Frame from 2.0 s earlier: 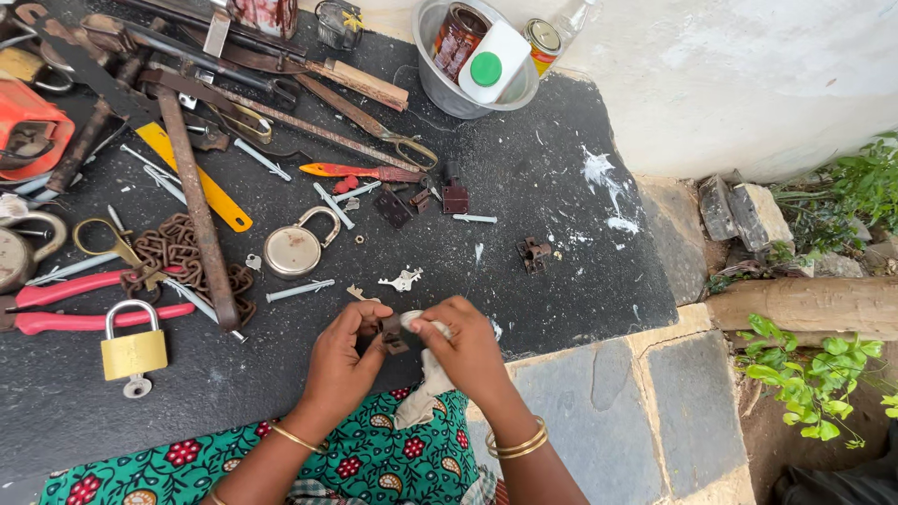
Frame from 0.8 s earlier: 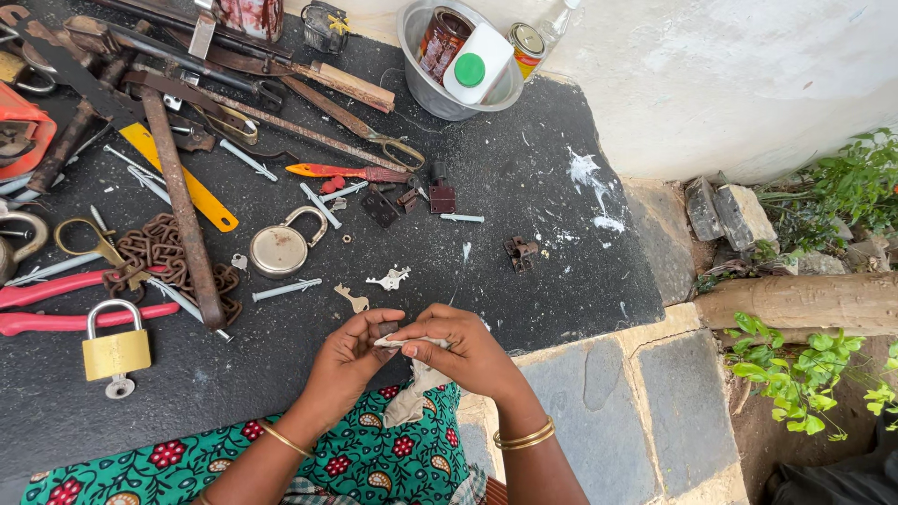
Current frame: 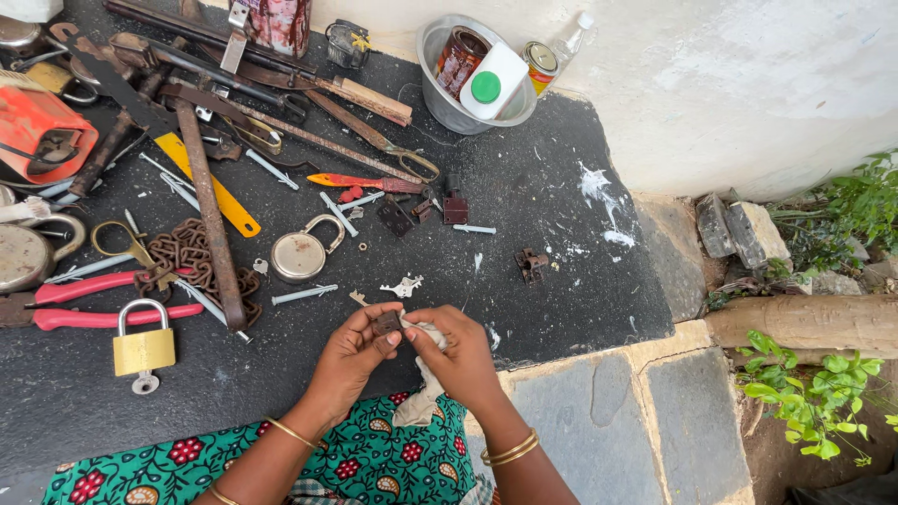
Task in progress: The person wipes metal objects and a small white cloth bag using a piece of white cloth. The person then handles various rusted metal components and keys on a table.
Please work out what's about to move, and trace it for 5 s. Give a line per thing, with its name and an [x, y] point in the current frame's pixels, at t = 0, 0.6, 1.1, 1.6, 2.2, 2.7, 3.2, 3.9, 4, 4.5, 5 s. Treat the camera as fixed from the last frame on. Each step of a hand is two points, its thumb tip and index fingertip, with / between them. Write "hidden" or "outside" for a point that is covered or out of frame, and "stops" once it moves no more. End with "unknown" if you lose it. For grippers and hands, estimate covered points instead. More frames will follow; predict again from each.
white cloth rag: [425, 386] [431, 384] [424, 393] [421, 391] [422, 379] [408, 376] [418, 392] [416, 373] stops
small rusty brown hinge: [387, 323] [376, 326] [385, 326] [375, 320] [365, 306] [382, 311] [399, 331] [517, 275] [548, 271] [565, 288] [567, 289]
left hand: [398, 334]/[402, 309] [393, 331]/[381, 313] [394, 335]/[397, 312] [388, 330]/[385, 312] [365, 313]/[372, 300] [385, 322]/[386, 303] [397, 347]/[396, 306] [410, 348]/[404, 300] [411, 350]/[406, 307] stops
right hand: [410, 333]/[407, 319] [429, 319]/[431, 313] [414, 327]/[411, 315] [402, 336]/[399, 323] [405, 319]/[416, 314] [432, 305]/[403, 293] [398, 346]/[403, 313] [525, 277]/[523, 269] [559, 273]/[558, 265] [566, 296]/[569, 301] [567, 296]/[569, 301]

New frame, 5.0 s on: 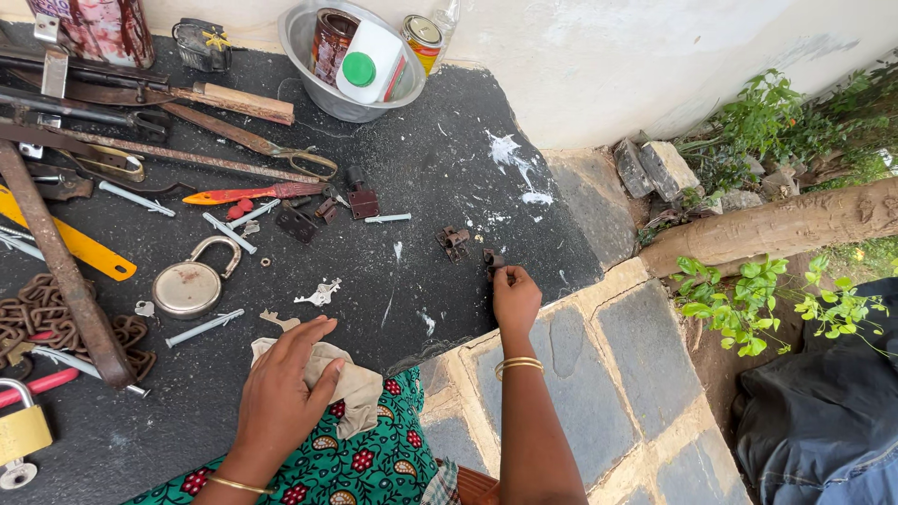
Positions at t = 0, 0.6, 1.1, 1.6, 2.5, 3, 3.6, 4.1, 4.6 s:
white cloth rag: [348, 384] [348, 385] [341, 381] [338, 380] [311, 389] [301, 375] [374, 342] [376, 329] [381, 338]
small rusty brown hinge: [494, 262] [483, 249] [463, 244] [468, 235] [480, 239] stops
dark metal hinge: [296, 223] [296, 223] [296, 223] [296, 223] [296, 223] [296, 223] [296, 223] [306, 222] [331, 255]
rusty metal latch piece: [453, 243] [453, 243] [452, 237] [459, 231] [470, 236] stops
left hand: [339, 364]/[330, 323] [340, 364]/[332, 324] [336, 358]/[326, 319] [331, 360]/[325, 320] [288, 343]/[232, 299] [261, 354]/[185, 319] [310, 307]/[250, 259] [324, 234]/[296, 195] [357, 266]/[325, 230]
right hand: [498, 269]/[503, 273] [482, 250]/[491, 250] [437, 243]/[486, 217] [444, 239]/[485, 220] [454, 257]/[512, 238] [316, 412]/[299, 370] [393, 346]/[376, 320] [393, 348]/[379, 324] [396, 342]/[381, 317]

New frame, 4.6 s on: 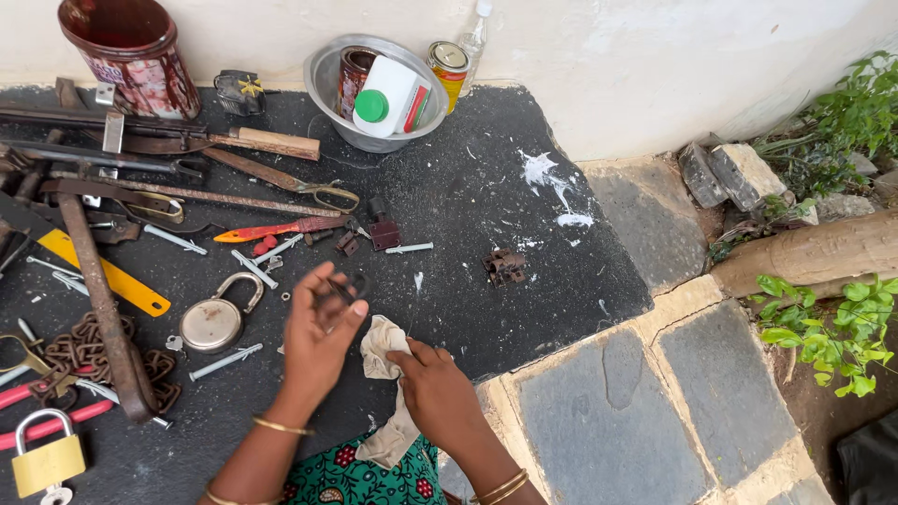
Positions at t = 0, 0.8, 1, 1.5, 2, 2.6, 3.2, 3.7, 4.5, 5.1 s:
white cloth rag: [387, 379] [393, 337] [389, 354] [396, 402] [410, 405] [413, 380] [394, 370] [398, 374] [385, 406] [385, 395]
dark metal hinge: [337, 295] [382, 352] [375, 370] [379, 395] [372, 392] [367, 354] [358, 351] [362, 365] [347, 367] [360, 376]
left hand: [361, 306]/[334, 269] [396, 365]/[381, 319] [393, 369]/[394, 329] [367, 374]/[410, 370] [348, 370]/[392, 358] [354, 357]/[371, 320] [334, 342]/[360, 323] [341, 360]/[372, 343] [322, 364]/[346, 347] [348, 375]/[397, 363]
right hand: [406, 382]/[392, 355] [408, 374]/[389, 344] [394, 384]/[388, 367] [374, 401]/[383, 388] [439, 340]/[426, 350] [409, 357]/[419, 353] [391, 360]/[389, 352] [381, 367]/[380, 350] [377, 397]/[368, 386] [369, 397]/[370, 386]

